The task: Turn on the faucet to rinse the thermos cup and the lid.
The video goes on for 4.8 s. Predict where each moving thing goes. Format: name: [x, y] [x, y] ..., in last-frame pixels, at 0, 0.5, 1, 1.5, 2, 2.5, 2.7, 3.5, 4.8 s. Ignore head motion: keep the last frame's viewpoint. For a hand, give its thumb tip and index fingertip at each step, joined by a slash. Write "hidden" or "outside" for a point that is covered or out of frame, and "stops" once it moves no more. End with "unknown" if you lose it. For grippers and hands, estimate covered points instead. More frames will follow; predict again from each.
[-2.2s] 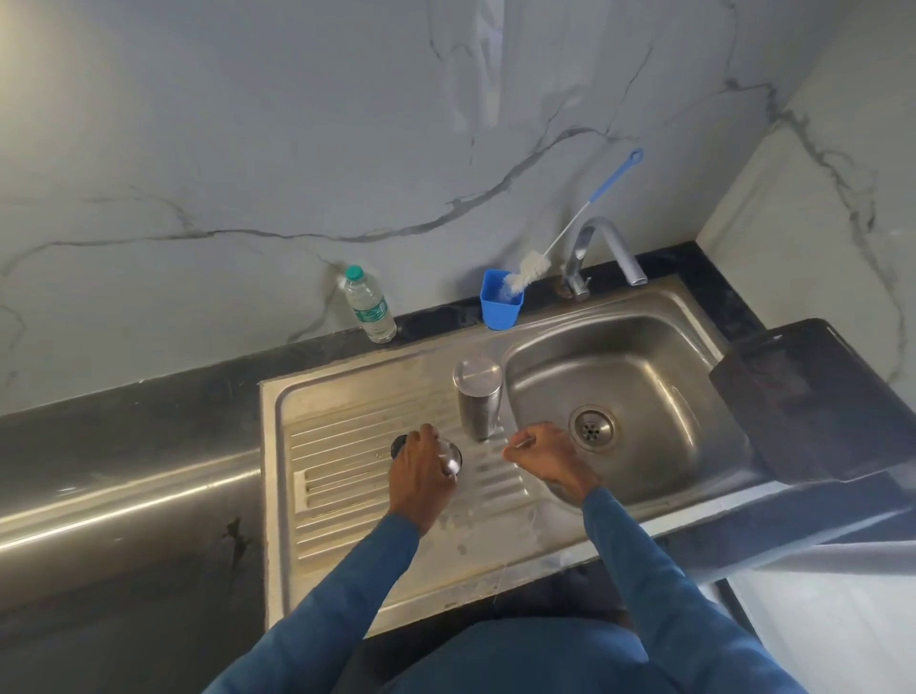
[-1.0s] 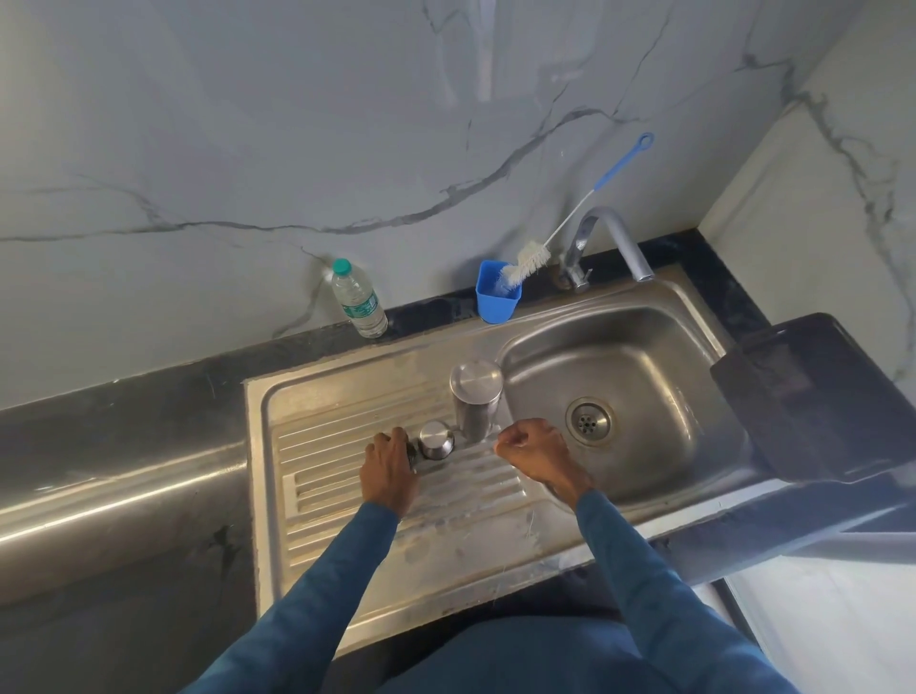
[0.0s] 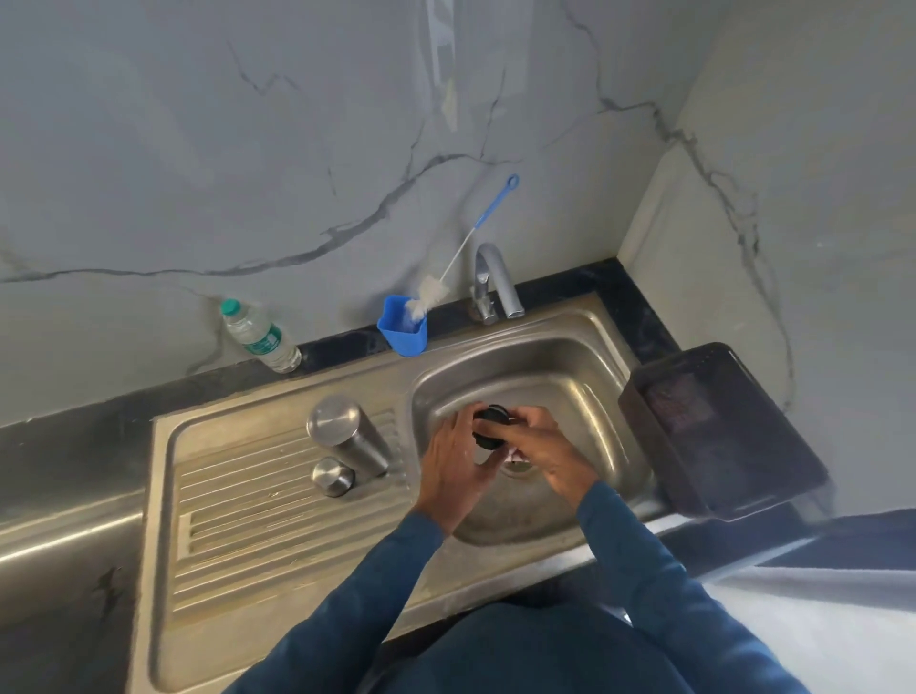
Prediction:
black thermos stopper lid: [492, 425] [517, 393] [513, 338] [516, 339] [515, 347] [521, 343] [519, 344] [522, 345] [521, 333]
left hand: [514, 443]/[490, 410] [489, 414]/[468, 376] [483, 320]/[488, 307] [465, 336]/[480, 314] [500, 323]/[508, 343] [535, 318]/[521, 348] [534, 322]/[517, 347] [540, 334]/[513, 359] [515, 325]/[516, 338]
right hand: [475, 425]/[485, 419] [494, 393]/[513, 388] [492, 352]/[514, 338] [493, 348]/[504, 337] [517, 329]/[492, 346] [526, 320]/[502, 350] [535, 319]/[499, 353] [530, 320]/[507, 346] [522, 338]/[509, 333]

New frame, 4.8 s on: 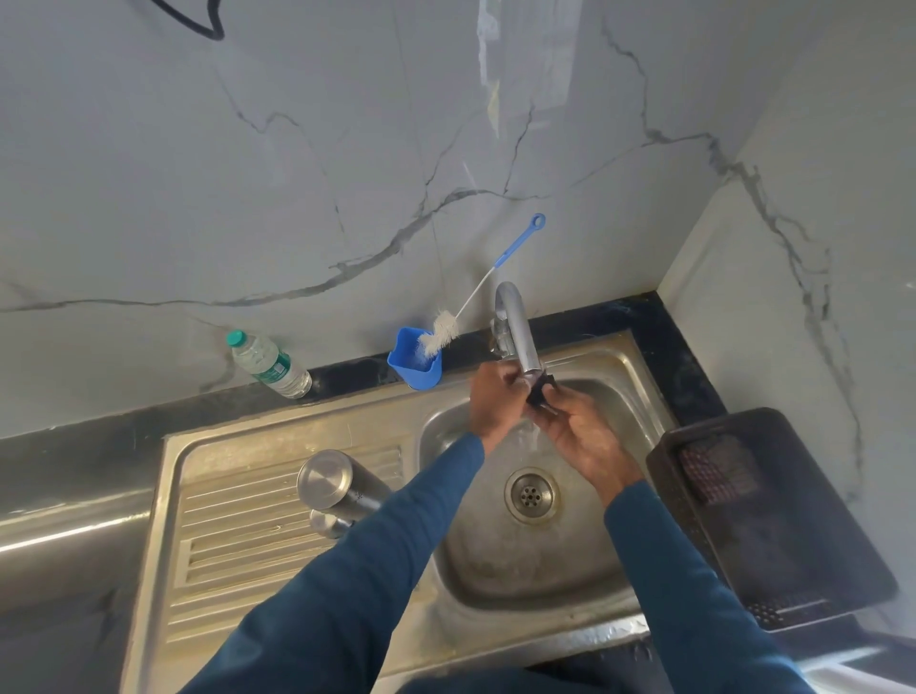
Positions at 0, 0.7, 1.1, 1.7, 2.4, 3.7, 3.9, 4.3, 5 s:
black thermos stopper lid: [538, 388] [521, 388] [525, 385] [534, 383] [536, 398] [528, 400] [533, 402] [529, 404] [513, 401]
left hand: [532, 374]/[533, 388] [535, 374]/[526, 381] [551, 384]/[537, 372] [543, 389]/[529, 374] [519, 383]/[520, 373] [518, 367]/[517, 379] [518, 376]/[515, 392] [523, 386]/[523, 384] [510, 363]/[522, 386]
right hand: [539, 392]/[525, 385] [539, 379]/[506, 388] [542, 361]/[503, 390] [547, 369]/[507, 379] [543, 379]/[523, 390] [536, 371]/[502, 404] [541, 376]/[513, 401] [542, 378]/[510, 401] [518, 380]/[497, 391]

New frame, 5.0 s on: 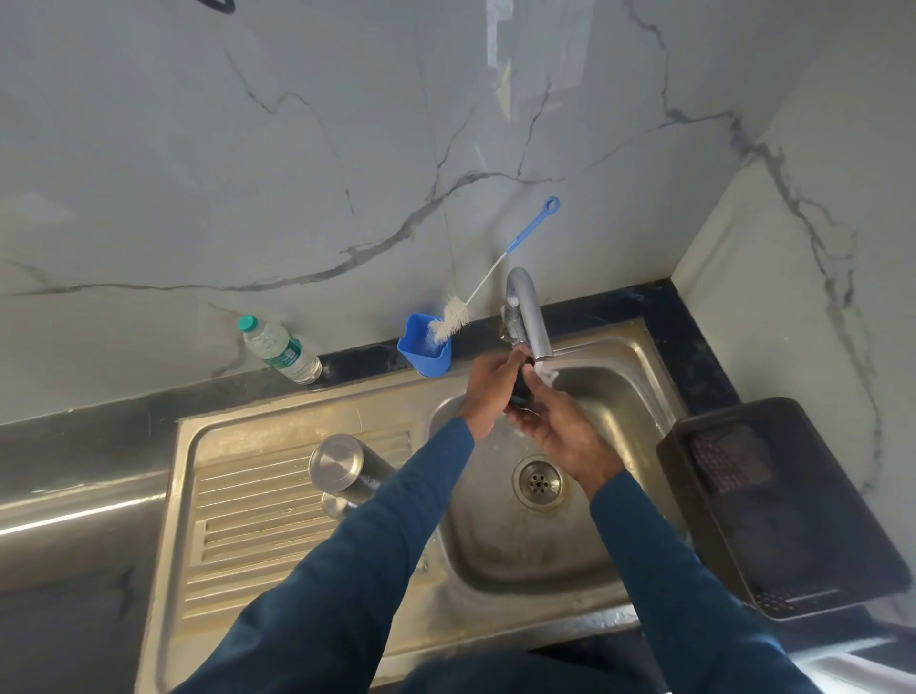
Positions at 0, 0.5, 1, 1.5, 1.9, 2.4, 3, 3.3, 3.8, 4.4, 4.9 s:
black thermos stopper lid: [524, 388] [537, 397] [541, 392] [543, 388] [547, 389] [548, 392] [569, 392] [557, 441] [576, 415] [575, 438] [570, 445]
left hand: [521, 350]/[533, 373] [533, 376]/[543, 376] [520, 362]/[527, 363] [510, 360]/[502, 346] [509, 350]/[518, 349] [520, 369]/[533, 372] [514, 410]/[533, 406] [507, 422]/[523, 414] [506, 423]/[519, 410] [587, 449]/[573, 411] [585, 451]/[566, 414]
right hand: [529, 367]/[507, 378] [547, 369]/[518, 388] [544, 369]/[522, 387] [536, 362]/[525, 378] [549, 354]/[530, 376] [523, 389]/[530, 382] [540, 411]/[565, 368] [529, 448]/[556, 421] [547, 427]/[581, 402] [592, 412]/[547, 418] [590, 416]/[547, 423]

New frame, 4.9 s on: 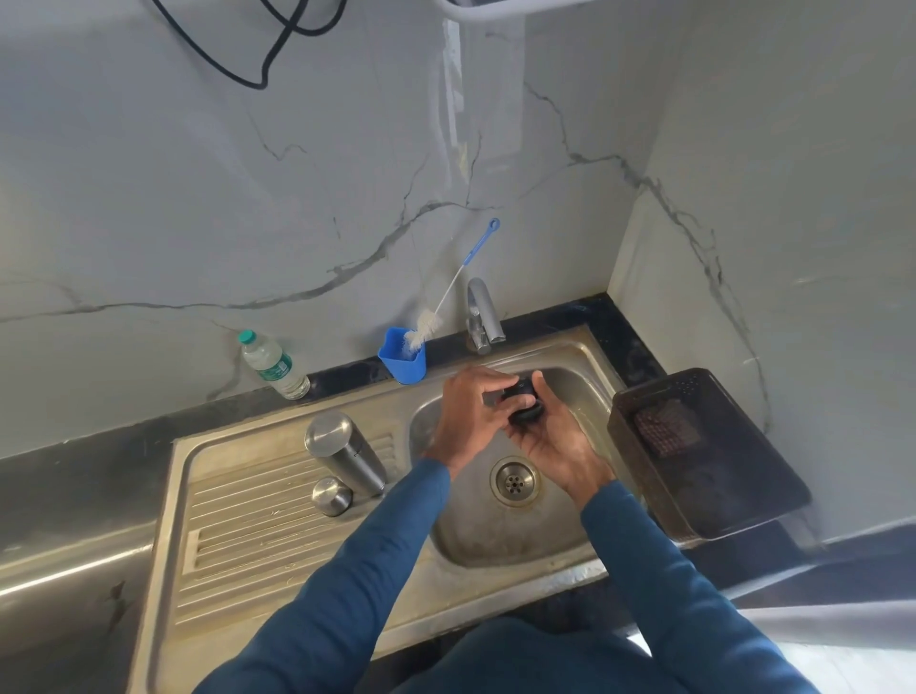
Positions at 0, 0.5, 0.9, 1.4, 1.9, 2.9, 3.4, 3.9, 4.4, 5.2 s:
black thermos stopper lid: [521, 399] [504, 400] [514, 408] [537, 286] [528, 393] [546, 386] [540, 413] [503, 438] [403, 510] [287, 518]
left hand: [531, 398]/[515, 374] [503, 376]/[505, 365] [501, 397]/[502, 388] [464, 361]/[473, 359] [471, 406]/[481, 397] [485, 402]/[494, 397] [486, 417]/[495, 410] [512, 482]/[515, 422] [418, 541]/[408, 492] [295, 539]/[289, 503]
right hand: [535, 374]/[503, 389] [514, 387]/[500, 391] [490, 417]/[509, 396] [519, 283]/[544, 254] [508, 396]/[529, 378] [520, 388]/[545, 370] [517, 412]/[541, 398] [475, 438]/[491, 448] [427, 473]/[430, 500] [350, 522]/[348, 528]

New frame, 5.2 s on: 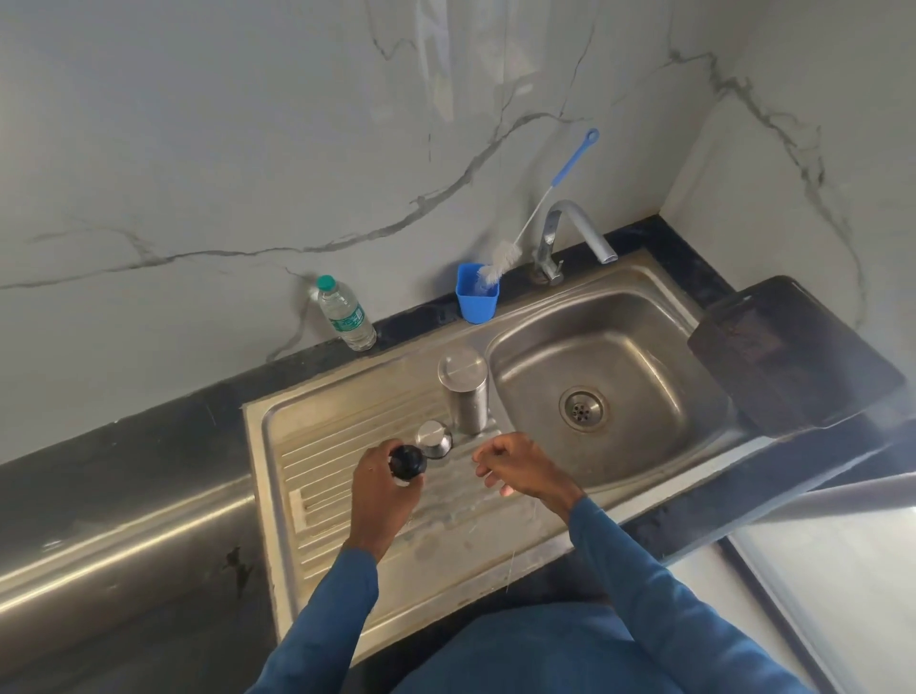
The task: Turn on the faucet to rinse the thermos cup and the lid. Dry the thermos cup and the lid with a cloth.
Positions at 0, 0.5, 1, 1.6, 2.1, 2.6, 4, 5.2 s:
steel thermos flask: [465, 391] [465, 391] [465, 391] [465, 391] [465, 391] [465, 391] [625, 271] [706, 281]
left hand: [421, 481]/[405, 448] [403, 481]/[390, 449] [417, 487]/[381, 446] [484, 478]/[479, 458] [598, 413]/[604, 394] [598, 373]/[598, 344] [695, 272]/[634, 196] [729, 233]/[688, 250]
right hand: [482, 456]/[478, 462] [481, 453]/[478, 460] [483, 452]/[478, 458] [529, 451]/[522, 456] [631, 402]/[627, 405] [637, 325]/[625, 325] [600, 338]/[602, 302] [750, 351]/[742, 333]

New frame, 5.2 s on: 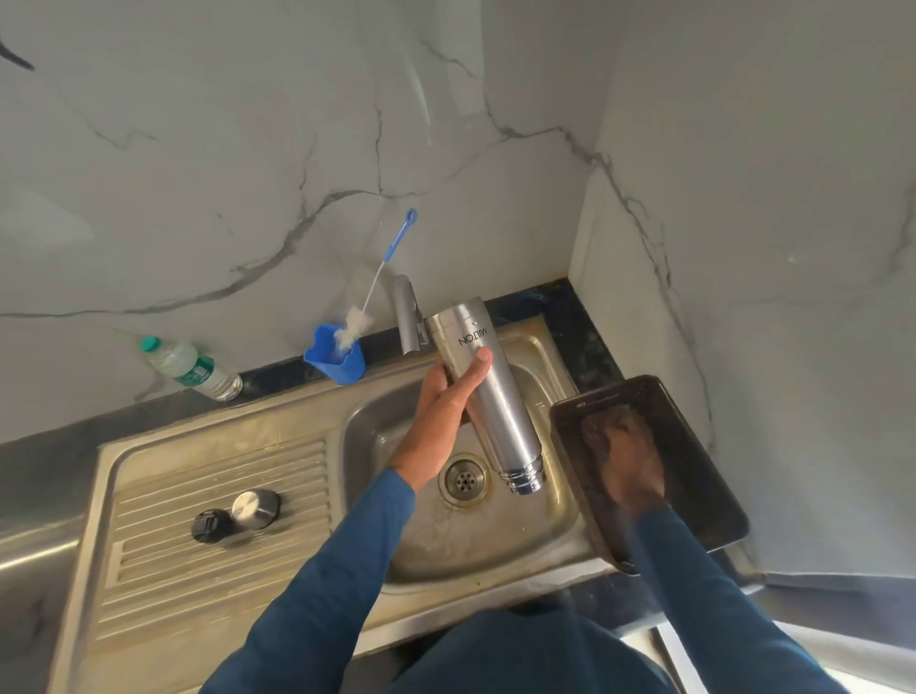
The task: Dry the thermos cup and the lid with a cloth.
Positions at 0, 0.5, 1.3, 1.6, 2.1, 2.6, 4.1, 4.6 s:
steel thermos flask: [490, 396] [474, 399] [413, 445] [381, 414] [368, 434] [374, 457] [382, 447] [370, 435]
red checkered cloth: [608, 428] [608, 404] [458, 410] [400, 466] [333, 458] [323, 350] [359, 351] [354, 384]
left hand: [490, 355]/[486, 355] [461, 338]/[482, 357] [388, 393]/[433, 404] [353, 363]/[409, 380] [332, 386]/[390, 388] [314, 394]/[374, 385] [358, 400]/[397, 385] [324, 388]/[377, 375]
right hand: [609, 455]/[609, 431] [638, 387]/[626, 393] [455, 397]/[446, 371] [380, 482]/[371, 423] [334, 482]/[321, 429] [320, 367]/[315, 336] [361, 366]/[349, 329] [351, 390]/[344, 357]

